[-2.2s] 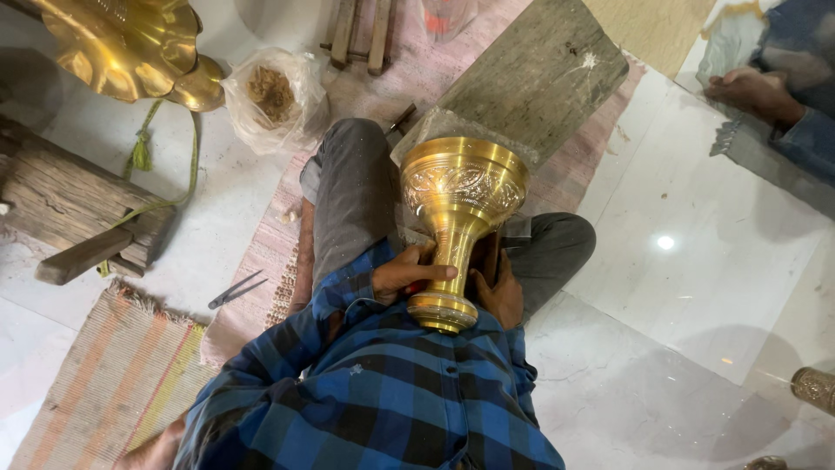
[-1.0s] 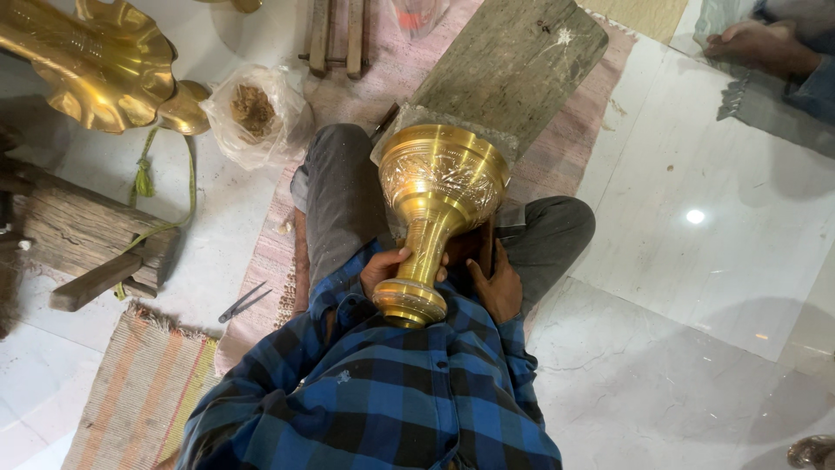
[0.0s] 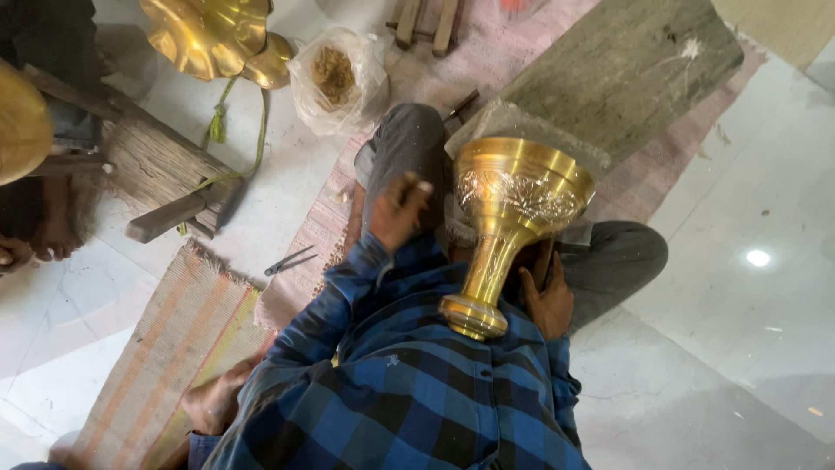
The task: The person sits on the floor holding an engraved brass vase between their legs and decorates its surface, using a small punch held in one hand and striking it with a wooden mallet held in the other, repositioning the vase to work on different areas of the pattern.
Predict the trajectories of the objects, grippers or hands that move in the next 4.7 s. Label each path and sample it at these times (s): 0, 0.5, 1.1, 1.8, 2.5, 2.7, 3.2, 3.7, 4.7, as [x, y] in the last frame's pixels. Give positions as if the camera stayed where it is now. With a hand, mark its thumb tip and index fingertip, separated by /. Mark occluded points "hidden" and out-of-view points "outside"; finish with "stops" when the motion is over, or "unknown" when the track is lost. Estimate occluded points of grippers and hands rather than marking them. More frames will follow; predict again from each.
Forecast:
wooden mallet stick: [544, 261] [536, 258] [529, 253] [629, 247] [621, 252] [627, 234] [625, 231] [624, 242] [676, 210]
brown metal punch: [461, 106] [461, 106] [455, 99] [447, 89] [541, 118] [553, 148] [541, 115] [578, 178] [581, 173]
left hand: [428, 185]/[424, 177] [463, 63]/[468, 45] [478, 95]/[465, 79] [458, 75]/[466, 60] [548, 149]/[570, 108] [552, 171]/[579, 135] [554, 143]/[575, 107] [564, 189]/[612, 158] [561, 189]/[616, 156]
right hand: [517, 259]/[559, 240] [508, 245]/[549, 226] [505, 228]/[543, 209] [577, 273]/[593, 263] [584, 281]/[600, 292] [595, 275]/[618, 273] [609, 273]/[643, 260] [611, 285]/[645, 266] [674, 265]/[718, 220]

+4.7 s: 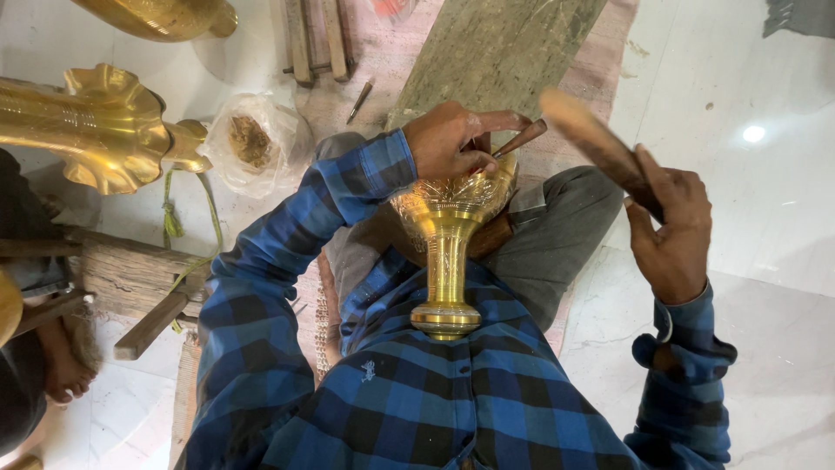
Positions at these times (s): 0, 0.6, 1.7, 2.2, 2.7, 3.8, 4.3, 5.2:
wooden mallet stick: [604, 150] [669, 123] [661, 131] [647, 152] [562, 178] [562, 208] [625, 182] [632, 190]
brown metal punch: [519, 140] [521, 141] [520, 141] [518, 142] [448, 135] [504, 172] stops
left hand: [493, 170]/[527, 122] [491, 165]/[534, 119] [488, 161]/[539, 116] [487, 158]/[536, 117] [453, 164]/[454, 104] [477, 190]/[523, 154] stops
right hand: [625, 202]/[643, 147] [621, 202]/[648, 159] [614, 210]/[643, 160] [607, 213]/[638, 164] [574, 228]/[589, 185] [586, 245]/[591, 203] [606, 237]/[643, 194] [599, 241]/[624, 201]

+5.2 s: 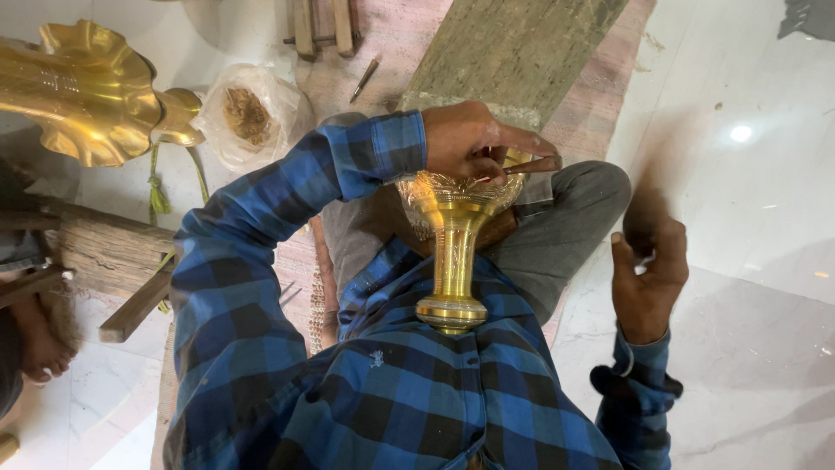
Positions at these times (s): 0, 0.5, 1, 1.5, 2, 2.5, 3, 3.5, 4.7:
wooden mallet stick: [655, 189] [603, 188] [627, 201] [665, 212] [557, 197] [563, 156] [556, 154] [555, 153] [592, 139]
brown metal punch: [530, 166] [528, 167] [527, 167] [528, 169] [469, 129] [461, 161] [461, 166] [460, 164] [480, 160]
left hand: [500, 183]/[554, 145] [503, 182]/[561, 149] [499, 183]/[563, 152] [499, 183]/[559, 155] [469, 158]/[476, 88] [467, 184]/[469, 141] [474, 182]/[470, 159] [477, 182]/[478, 154] [471, 182]/[486, 139]
right hand: [616, 239]/[647, 200] [614, 237]/[653, 200] [608, 243]/[651, 208] [610, 244]/[667, 217] [582, 246]/[596, 204] [616, 199]/[604, 166] [628, 187]/[612, 140] [615, 187]/[606, 140] [604, 193]/[632, 138]

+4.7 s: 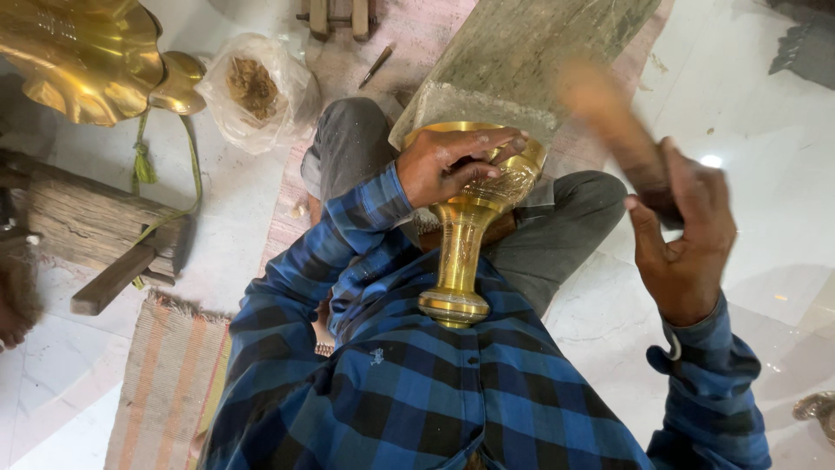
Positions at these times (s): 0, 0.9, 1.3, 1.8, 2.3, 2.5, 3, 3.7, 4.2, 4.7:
wooden mallet stick: [622, 141] [576, 175] [571, 140] [548, 94] [551, 101] [551, 104] [513, 105] [484, 96] [537, 102] [586, 153]
brown metal punch: [504, 153] [446, 105] [441, 155] [439, 159] [439, 159] [440, 160] [440, 156] [441, 156] [427, 144] [501, 135]
left hand: [491, 175]/[514, 132] [461, 133]/[444, 71] [462, 163]/[436, 139] [460, 168]/[425, 138] [463, 163]/[440, 141] [463, 160]/[445, 149] [463, 163]/[445, 148] [463, 166]/[425, 131] [443, 152]/[409, 110] [497, 164]/[508, 105]
right hand: [628, 197]/[665, 143] [606, 228]/[618, 181] [634, 176]/[612, 142] [634, 115]/[568, 77] [591, 112]/[530, 83] [588, 116]/[525, 90] [586, 119]/[525, 84] [607, 131]/[541, 89] [633, 128]/[588, 87] [617, 202]/[617, 157]

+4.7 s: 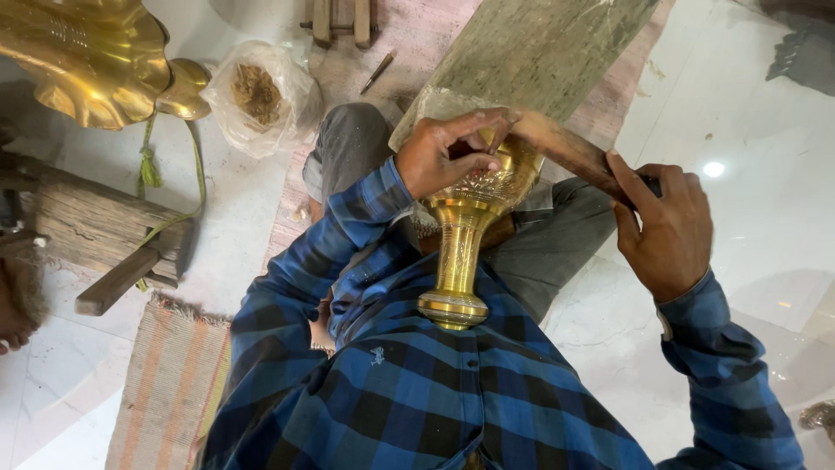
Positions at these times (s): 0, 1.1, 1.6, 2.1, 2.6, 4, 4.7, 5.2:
wooden mallet stick: [583, 157] [612, 118] [618, 109] [667, 88] [604, 120] [582, 200] [673, 155] [674, 160]
brown metal punch: [498, 138] [501, 136] [505, 134] [510, 134] [511, 133] [542, 146] stops
left hand: [495, 167]/[505, 110] [496, 165]/[505, 113] [500, 164]/[511, 108] [500, 164]/[516, 108] [501, 163]/[516, 110] [520, 171]/[560, 125] stops
right hand: [614, 205]/[613, 160] [670, 154]/[668, 101] [644, 161]/[672, 96] [642, 164]/[664, 105] [640, 172]/[658, 118] [589, 239]/[609, 197] [629, 219]/[668, 177] [632, 225]/[662, 179]

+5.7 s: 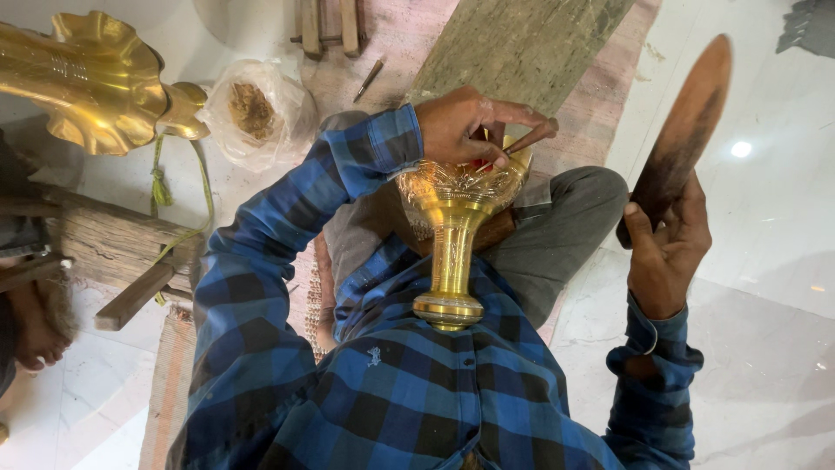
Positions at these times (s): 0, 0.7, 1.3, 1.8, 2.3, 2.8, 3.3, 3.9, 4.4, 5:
wooden mallet stick: [677, 141] [660, 148] [621, 158] [684, 133] [684, 129] [679, 130] [659, 142] [710, 120] [673, 129] [609, 147]
right hand: [631, 207]/[678, 164] [636, 204]/[684, 153] [634, 205]/[661, 159] [634, 201]/[684, 159] [636, 202]/[681, 158] [634, 202]/[675, 155] [632, 198]/[670, 152] [640, 195]/[677, 156] [635, 203]/[651, 160] [636, 200]/[665, 146]

